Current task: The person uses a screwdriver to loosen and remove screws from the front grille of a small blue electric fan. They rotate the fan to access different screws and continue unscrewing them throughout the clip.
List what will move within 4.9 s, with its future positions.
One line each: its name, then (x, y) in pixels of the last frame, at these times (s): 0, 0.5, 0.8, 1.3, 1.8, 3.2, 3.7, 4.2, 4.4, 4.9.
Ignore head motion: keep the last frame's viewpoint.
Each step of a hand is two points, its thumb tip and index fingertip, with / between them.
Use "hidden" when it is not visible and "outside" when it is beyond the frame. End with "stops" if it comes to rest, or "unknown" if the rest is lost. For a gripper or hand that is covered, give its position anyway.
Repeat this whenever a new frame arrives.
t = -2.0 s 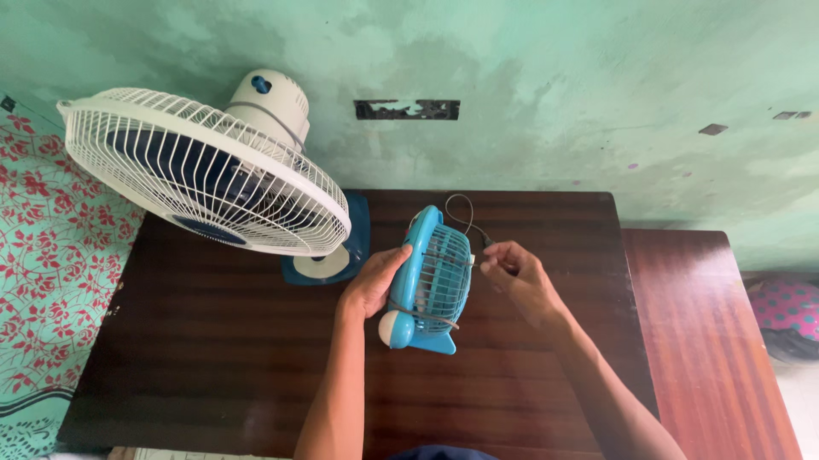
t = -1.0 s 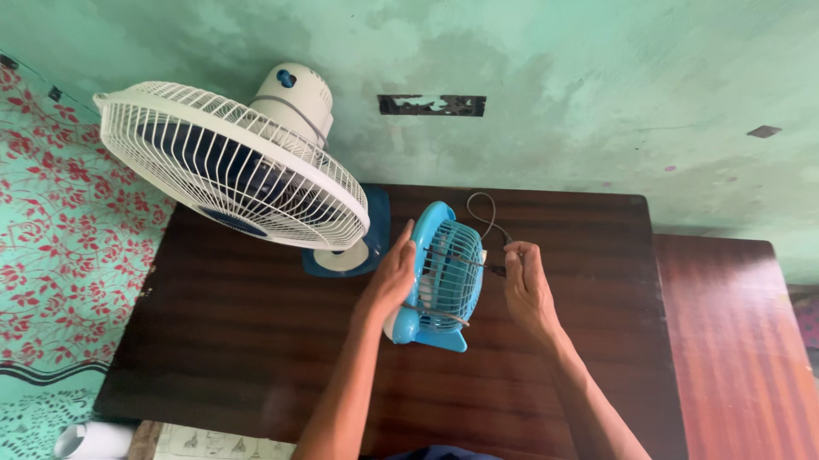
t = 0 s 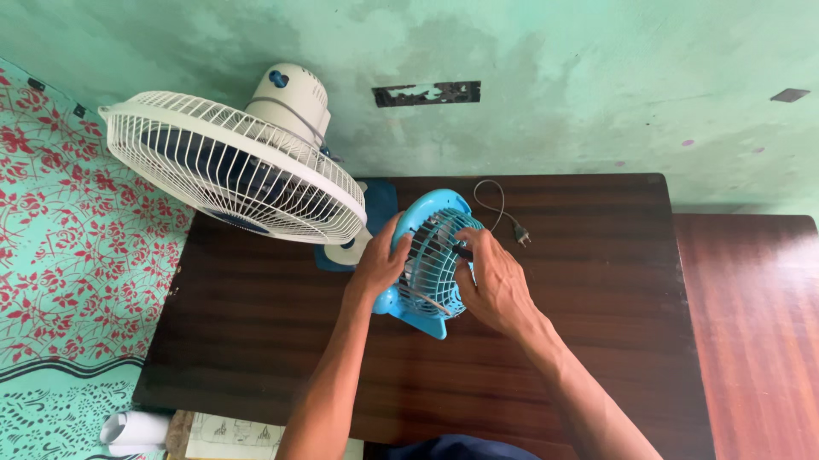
small blue electric fan: (430, 263) (428, 262) (437, 271) (449, 248) (430, 237) (447, 222) (450, 261) (456, 275) (468, 265) (433, 233)
screwdriver with dark handle: (458, 250) (456, 244) (508, 255) (522, 252) (531, 251) (574, 173) (561, 188) (520, 210) (588, 141) (563, 181)
left hand: (410, 234)/(405, 212) (407, 233)/(404, 210) (428, 266)/(429, 253) (485, 277)/(464, 237) (459, 274)/(444, 247) (374, 239)/(380, 208) (386, 252)/(398, 221) (465, 277)/(450, 246) (466, 277)/(453, 247) (450, 264)/(435, 238)
right hand: (463, 252)/(465, 237) (462, 246)/(466, 225) (518, 262)/(502, 241) (592, 269)/(571, 265) (524, 266)/(527, 269) (539, 194)/(551, 202) (517, 243)/(549, 220) (488, 265)/(526, 237) (552, 158)/(559, 178) (551, 193)/(539, 198)

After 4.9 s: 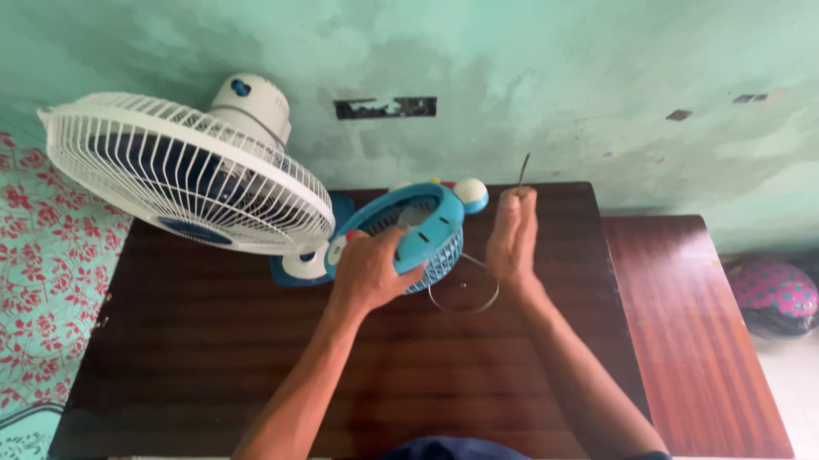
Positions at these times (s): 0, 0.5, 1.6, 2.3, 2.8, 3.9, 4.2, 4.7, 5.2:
small blue electric fan: (407, 238) (405, 251) (396, 242) (398, 241) (399, 249) (409, 267) (410, 265) (401, 263) (391, 248)
screwdriver with dark handle: (521, 183) (442, 260) (444, 259) (453, 254) (456, 252) (440, 256) (441, 255) (448, 257) (457, 246)
left hand: (424, 266)/(408, 242) (369, 239)/(376, 252) (377, 239)/(370, 252) (374, 235)/(371, 251) (388, 246)/(375, 250) (345, 251)/(371, 256) (345, 249)/(371, 257) (359, 247)/(360, 267) (386, 238)/(367, 254)
right hand: (512, 194)/(501, 199) (457, 275)/(445, 252) (460, 264)/(455, 254) (479, 250)/(470, 244) (474, 253)/(471, 250) (441, 260)/(448, 252) (440, 257)/(447, 248) (470, 249)/(467, 237) (487, 238)/(484, 235)

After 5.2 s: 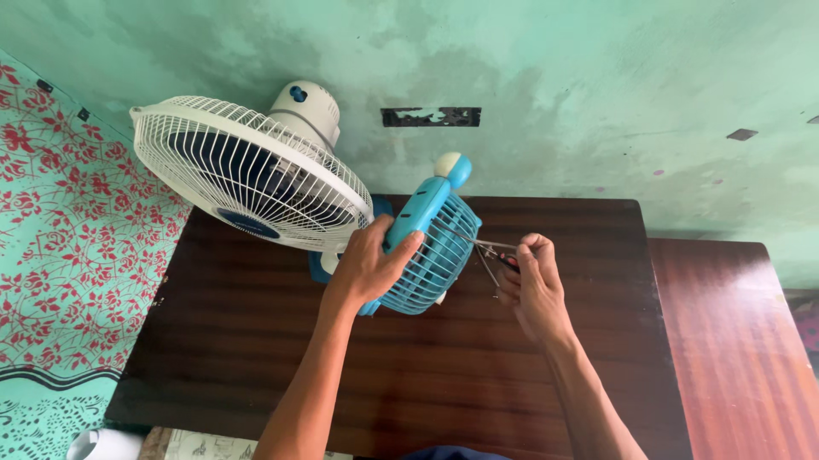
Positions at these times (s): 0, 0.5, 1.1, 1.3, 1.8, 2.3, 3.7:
small blue electric fan: (425, 248) (432, 245) (417, 254) (419, 257) (423, 262) (424, 270) (431, 265)
left hand: (421, 238)/(401, 252) (427, 218)/(421, 234) (428, 224)/(419, 247) (431, 228)/(425, 250) (444, 258)/(432, 263) (438, 259)/(433, 258) (450, 269)/(446, 268)
right hand: (521, 247)/(519, 244) (507, 240)/(506, 250) (503, 255)/(503, 245) (508, 242)/(495, 249) (504, 243)/(495, 247) (506, 257)/(504, 247) (509, 256)/(505, 246)

